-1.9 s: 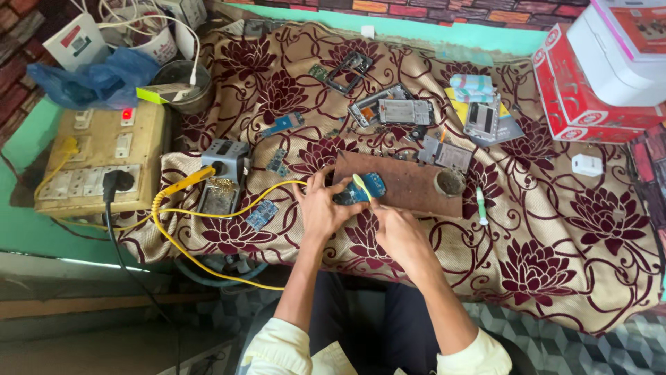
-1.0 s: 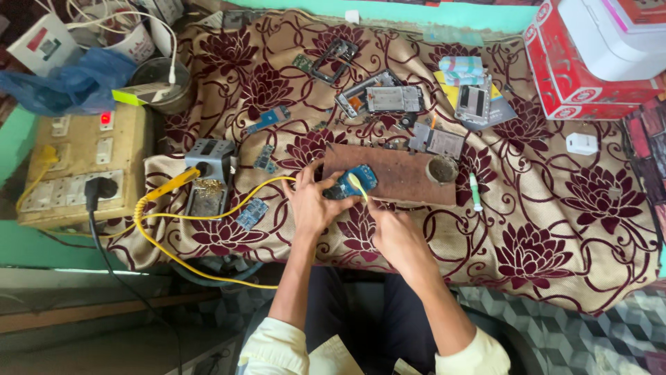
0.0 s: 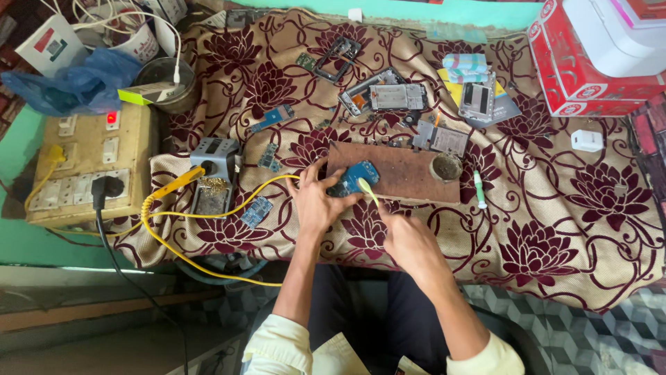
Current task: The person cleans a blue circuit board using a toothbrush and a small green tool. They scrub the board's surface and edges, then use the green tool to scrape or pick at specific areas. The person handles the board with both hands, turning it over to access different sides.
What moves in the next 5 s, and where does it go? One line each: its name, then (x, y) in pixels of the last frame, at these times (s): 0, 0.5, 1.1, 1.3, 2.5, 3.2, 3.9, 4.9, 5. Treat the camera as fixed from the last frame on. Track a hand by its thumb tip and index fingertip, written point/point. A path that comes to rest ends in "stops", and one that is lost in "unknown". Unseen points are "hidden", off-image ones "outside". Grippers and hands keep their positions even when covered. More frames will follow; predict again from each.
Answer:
yellow-green toothbrush: (378, 204) (378, 188) (376, 207) (390, 193) (369, 193) (387, 196) (390, 193) (388, 188) (385, 184)
right hand: (394, 234)/(383, 207) (382, 222)/(377, 190) (390, 240)/(386, 208) (398, 229)/(395, 200) (380, 226)/(372, 194) (401, 230)/(394, 205) (400, 226)/(391, 202) (401, 223)/(392, 195) (398, 218)/(392, 190)

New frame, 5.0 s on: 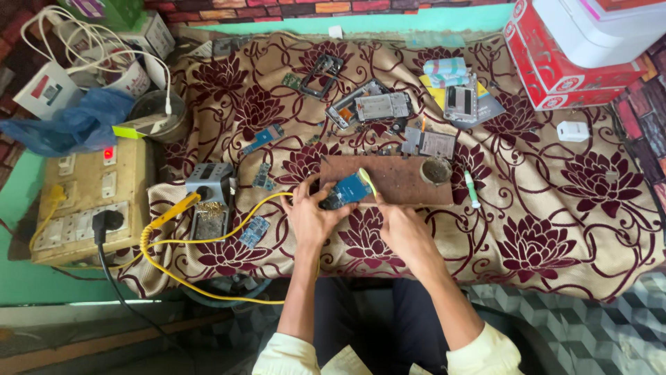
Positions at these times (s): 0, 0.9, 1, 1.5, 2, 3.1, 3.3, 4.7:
blue circuit board: (344, 192) (344, 190) (343, 192) (344, 191) (342, 191) (348, 190) (348, 190) (356, 202)
yellow-green toothbrush: (377, 194) (375, 196) (377, 201) (377, 197) (370, 193) (370, 216) (366, 213) (387, 184)
left hand: (354, 210)/(334, 185) (354, 208)/(332, 184) (354, 208)/(333, 185) (354, 209)/(333, 185) (355, 208)/(332, 184) (356, 210)/(333, 185) (356, 210)/(334, 185) (357, 223)/(346, 193)
right hand: (393, 226)/(384, 199) (391, 230)/(382, 207) (391, 232)/(383, 208) (391, 233)/(383, 202) (379, 225)/(377, 192) (381, 238)/(369, 214) (379, 239)/(369, 209) (373, 209)/(381, 196)

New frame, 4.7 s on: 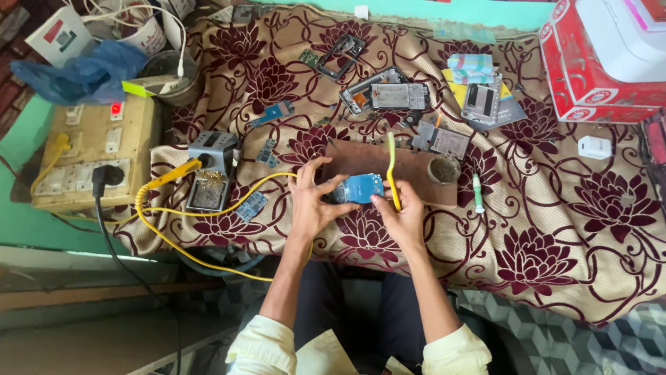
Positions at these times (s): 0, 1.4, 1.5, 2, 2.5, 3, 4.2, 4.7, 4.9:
blue circuit board: (357, 190) (349, 179) (349, 178) (352, 178) (355, 177) (354, 178) (358, 174) stops
yellow-green toothbrush: (391, 175) (377, 204) (365, 207) (357, 190) (363, 181) (366, 193) (367, 200) (360, 184) (367, 207)
left hand: (355, 211)/(347, 179) (350, 196)/(340, 172) (350, 195)/(339, 172) (353, 199)/(341, 176) (353, 198)/(344, 180) (349, 196)/(344, 178) stops
right hand: (373, 199)/(383, 187) (382, 225)/(379, 197) (377, 231)/(370, 208) (368, 224)/(364, 196) (372, 218)/(366, 202) (367, 223)/(366, 208) (372, 234)/(369, 210) (370, 219)/(365, 191) (370, 234)/(368, 206)

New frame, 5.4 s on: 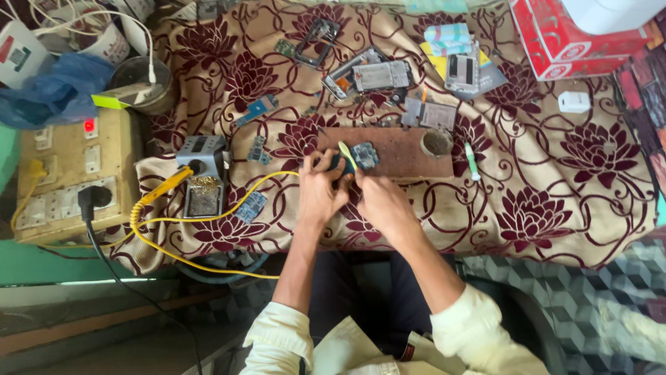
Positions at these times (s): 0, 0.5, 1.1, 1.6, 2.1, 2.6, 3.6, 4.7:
blue circuit board: (354, 159) (351, 158) (354, 155) (353, 161) (355, 158) (354, 157) (349, 168) (352, 182)
yellow-green toothbrush: (356, 169) (368, 177) (368, 172) (360, 168) (355, 165) (362, 173) (386, 153) (361, 168)
left hand: (346, 181)/(343, 164) (346, 178)/(342, 161) (348, 177)/(343, 161) (347, 183)/(344, 164) (349, 178)/(343, 160) (347, 176)/(343, 157) (337, 166)/(335, 158) (333, 173)/(334, 166)
right hand: (371, 208)/(367, 187) (378, 209)/(371, 183) (377, 207)/(372, 180) (372, 195)/(365, 173) (362, 197)/(360, 178) (370, 210)/(367, 177) (393, 172)/(385, 180) (350, 196)/(378, 162)

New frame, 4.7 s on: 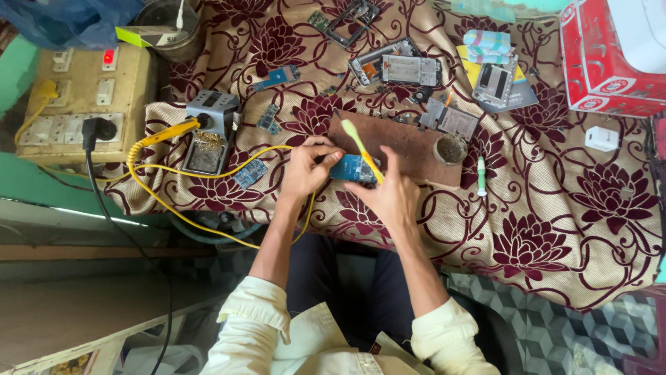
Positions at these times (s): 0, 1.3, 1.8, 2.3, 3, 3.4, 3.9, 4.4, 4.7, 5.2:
blue circuit board: (354, 169) (341, 170) (341, 170) (358, 164) (356, 157) (356, 157) (354, 156) (359, 155) stops
yellow-green toothbrush: (367, 158) (408, 145) (402, 145) (396, 188) (381, 163) (374, 164) (383, 164) (392, 160) (387, 163) (378, 166)
left hand: (339, 157)/(341, 150) (259, 171)/(319, 125) (272, 185)/(332, 137) (359, 183)/(355, 147) (364, 174)/(355, 145) stops
right hand: (350, 183)/(385, 155) (407, 164)/(396, 165) (403, 166)/(394, 168) (399, 208)/(402, 188) (384, 184)/(379, 173) (384, 185)/(380, 170) (388, 191)/(381, 182) (394, 193)/(386, 193) (397, 192)/(392, 173) (386, 195)/(378, 168)

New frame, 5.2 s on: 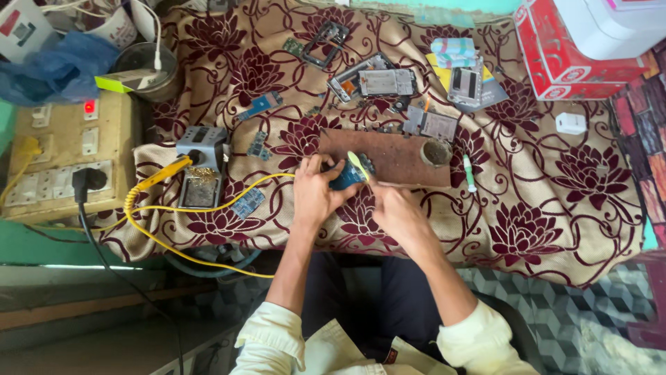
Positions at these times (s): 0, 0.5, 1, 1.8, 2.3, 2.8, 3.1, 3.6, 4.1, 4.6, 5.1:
right hand: (381, 207)/(370, 181) (387, 210)/(375, 191) (393, 206)/(387, 200) (394, 209)/(386, 202) (389, 201)/(383, 172) (379, 201)/(367, 180) (382, 200)/(372, 192) (386, 204)/(373, 197) (387, 204)/(374, 190) (389, 206)/(384, 202) (389, 198)/(388, 197)

